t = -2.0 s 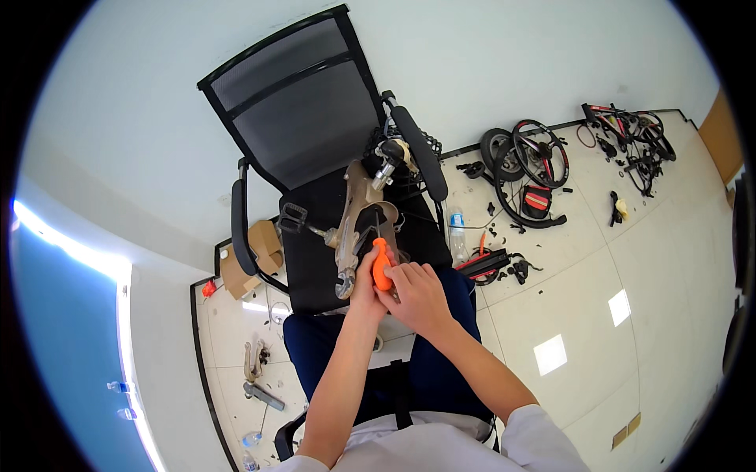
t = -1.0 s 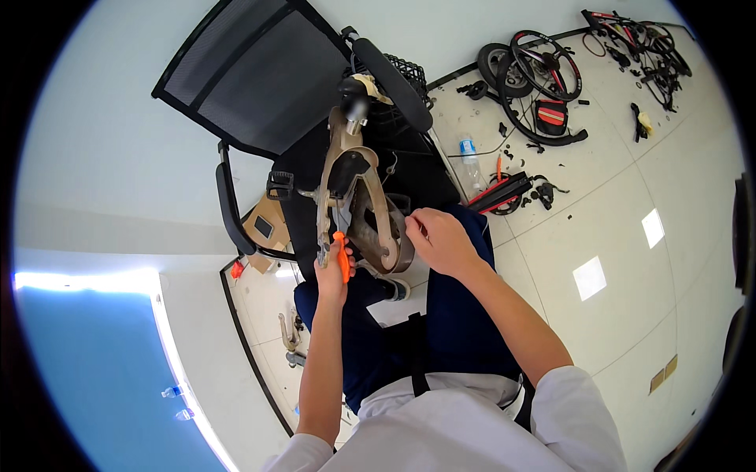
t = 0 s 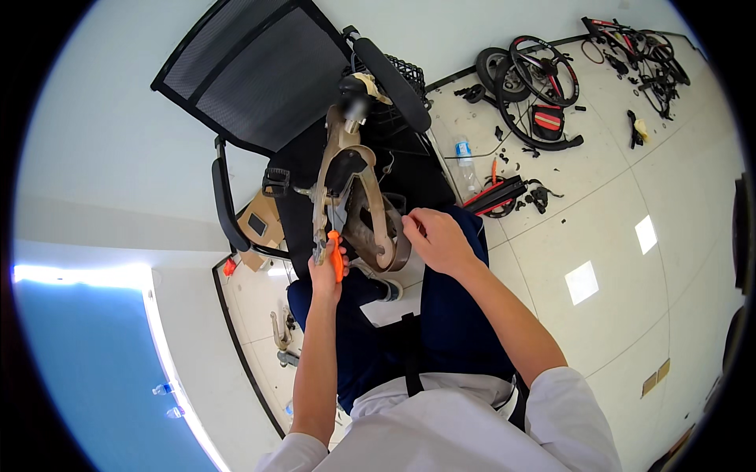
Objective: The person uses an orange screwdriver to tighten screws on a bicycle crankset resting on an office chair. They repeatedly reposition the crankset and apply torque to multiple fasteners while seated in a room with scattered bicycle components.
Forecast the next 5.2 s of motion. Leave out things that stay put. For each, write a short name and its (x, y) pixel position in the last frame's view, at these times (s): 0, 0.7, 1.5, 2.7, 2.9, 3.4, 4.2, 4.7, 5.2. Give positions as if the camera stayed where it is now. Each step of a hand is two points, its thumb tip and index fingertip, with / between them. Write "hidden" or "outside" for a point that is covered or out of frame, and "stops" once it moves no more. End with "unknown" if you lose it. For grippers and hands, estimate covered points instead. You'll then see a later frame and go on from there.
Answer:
orange screwdriver: (335, 254) (335, 254) (334, 254) (333, 251) (328, 248) (331, 238) (330, 239) (340, 239) (330, 238)
left hand: (331, 240)/(341, 239) (330, 241)/(339, 240) (329, 241)/(338, 241) (326, 239)/(339, 237) (320, 238)/(333, 231) (335, 235)/(338, 239) (323, 223)/(336, 226) (337, 224)/(343, 230) (324, 221)/(338, 225)
right hand: (407, 221)/(415, 230) (406, 221)/(415, 230) (406, 221)/(414, 230) (407, 222)/(414, 230) (406, 221)/(415, 230) (407, 220)/(414, 231) (407, 218)/(414, 231) (410, 220)/(416, 226) (392, 233)/(406, 206)

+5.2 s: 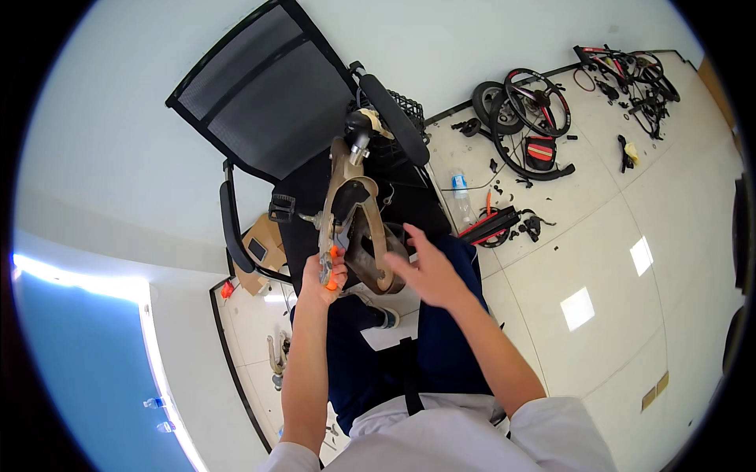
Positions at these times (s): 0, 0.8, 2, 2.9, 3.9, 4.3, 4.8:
orange screwdriver: (332, 263) (346, 265) (332, 266) (334, 278) (359, 265) (360, 250) (362, 249)
left hand: (327, 247)/(340, 251) (349, 237)/(345, 251) (323, 247)/(341, 248) (337, 253)/(337, 261) (359, 245)/(366, 257) (364, 234)/(370, 247) (363, 232)/(371, 245)
right hand: (392, 258)/(405, 233) (388, 275)/(395, 233) stops

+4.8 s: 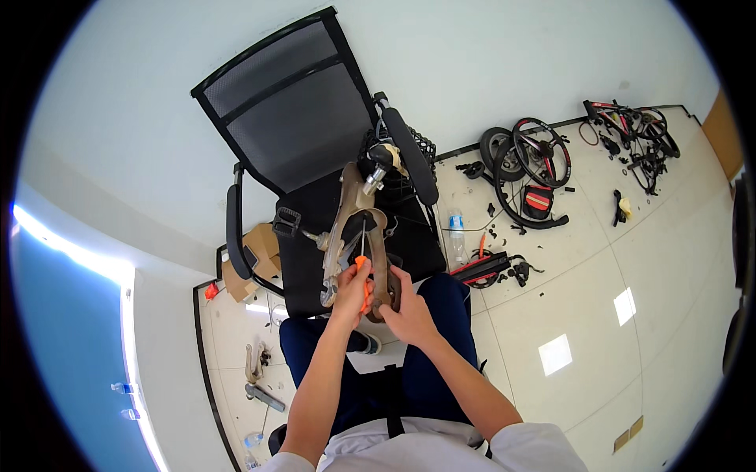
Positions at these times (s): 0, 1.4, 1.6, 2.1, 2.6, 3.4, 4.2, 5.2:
orange screwdriver: (363, 276) (363, 274) (363, 273) (365, 273) (361, 271) (361, 273) (374, 281) (399, 263)
left hand: (367, 260)/(372, 273) (368, 263)/(373, 275) (368, 262)/(373, 275) (370, 262)/(374, 275) (368, 257)/(371, 269) (352, 256)/(370, 259) (372, 280)/(376, 266) (383, 227)/(388, 223)
right hand: (385, 307)/(396, 268) (385, 308)/(396, 269) (384, 308)/(396, 269) (386, 308)/(397, 268) (386, 307)/(397, 267) (385, 306)/(398, 266) (393, 298)/(400, 266) (411, 272)/(405, 260)

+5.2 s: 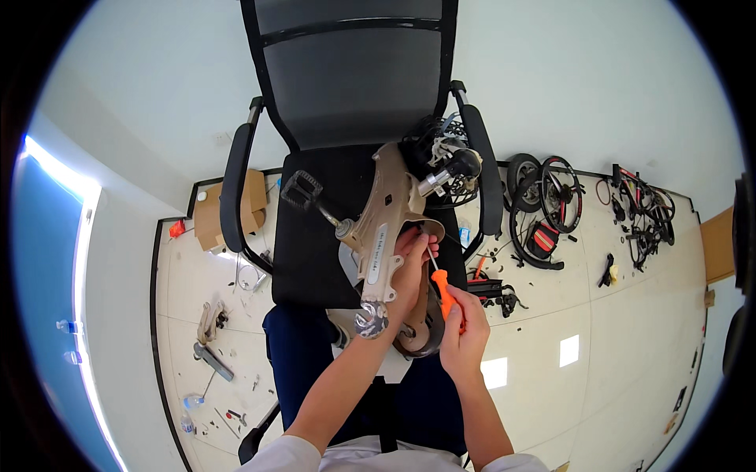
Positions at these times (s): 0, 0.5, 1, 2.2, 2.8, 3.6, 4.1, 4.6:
orange screwdriver: (444, 291) (440, 289) (429, 295) (452, 286) (450, 285) (445, 283) (444, 291) (445, 281)
left hand: (423, 235)/(426, 229) (422, 234)/(426, 230) (425, 234)/(431, 232) (429, 236)/(438, 231) (431, 237)/(443, 231) (426, 227)/(436, 233) (434, 237)/(443, 241) (405, 252)/(429, 248)
right hand: (457, 305)/(451, 289) (448, 310)/(446, 291) (418, 306)/(425, 280) (444, 313)/(455, 286) (441, 312)/(461, 281) (439, 314)/(457, 298) (428, 308)/(451, 275) (443, 284)/(440, 279)

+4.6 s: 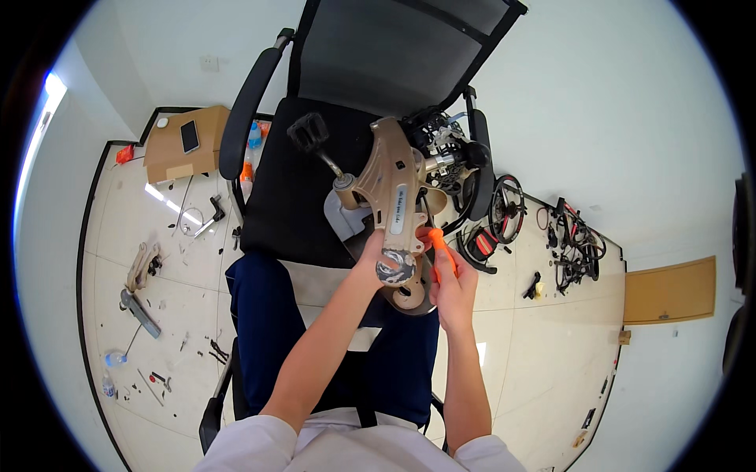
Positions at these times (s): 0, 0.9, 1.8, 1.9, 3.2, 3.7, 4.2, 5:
orange screwdriver: (441, 249) (377, 257) (375, 260) (373, 259) (361, 265) (361, 266) (364, 266) (349, 290)
left hand: (398, 218)/(420, 219) (366, 211)/(370, 204) (371, 212)/(373, 205) (371, 212)/(372, 206) (368, 212)/(373, 212) (367, 213)/(379, 218) (373, 215)/(376, 217) (316, 243)/(322, 243)
right hand: (441, 250)/(433, 247) (361, 266)/(381, 244) (360, 267)/(371, 247) (357, 267)/(362, 251) (367, 267)/(352, 260) (362, 276)/(362, 269) (362, 274)/(352, 273) (353, 298)/(340, 296)

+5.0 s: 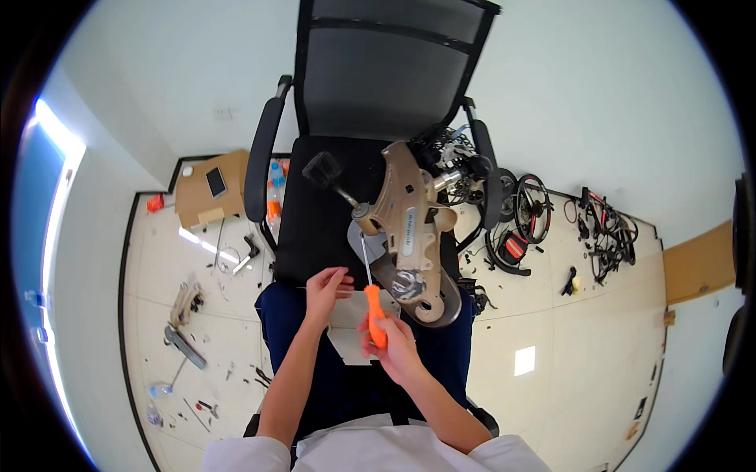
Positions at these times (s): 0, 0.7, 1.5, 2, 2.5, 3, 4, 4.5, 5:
orange screwdriver: (376, 310) (454, 264) (450, 264) (450, 264) (448, 256) (446, 254) (439, 253) (451, 250) (411, 273)
left hand: (344, 270)/(350, 269) (368, 337)/(366, 331) (372, 344)/(369, 337) (375, 344)/(374, 337) (362, 346)/(359, 334) (363, 342)/(360, 332) (361, 343)/(358, 331) (368, 348)/(366, 334) (362, 343)/(361, 330)
right hand: (380, 317)/(367, 317) (452, 278)/(460, 260) (448, 277)/(456, 260) (445, 279)/(456, 259) (442, 259)/(448, 250) (442, 263)/(442, 263) (427, 257)/(436, 252) (444, 262)/(450, 263) (409, 283)/(417, 279)

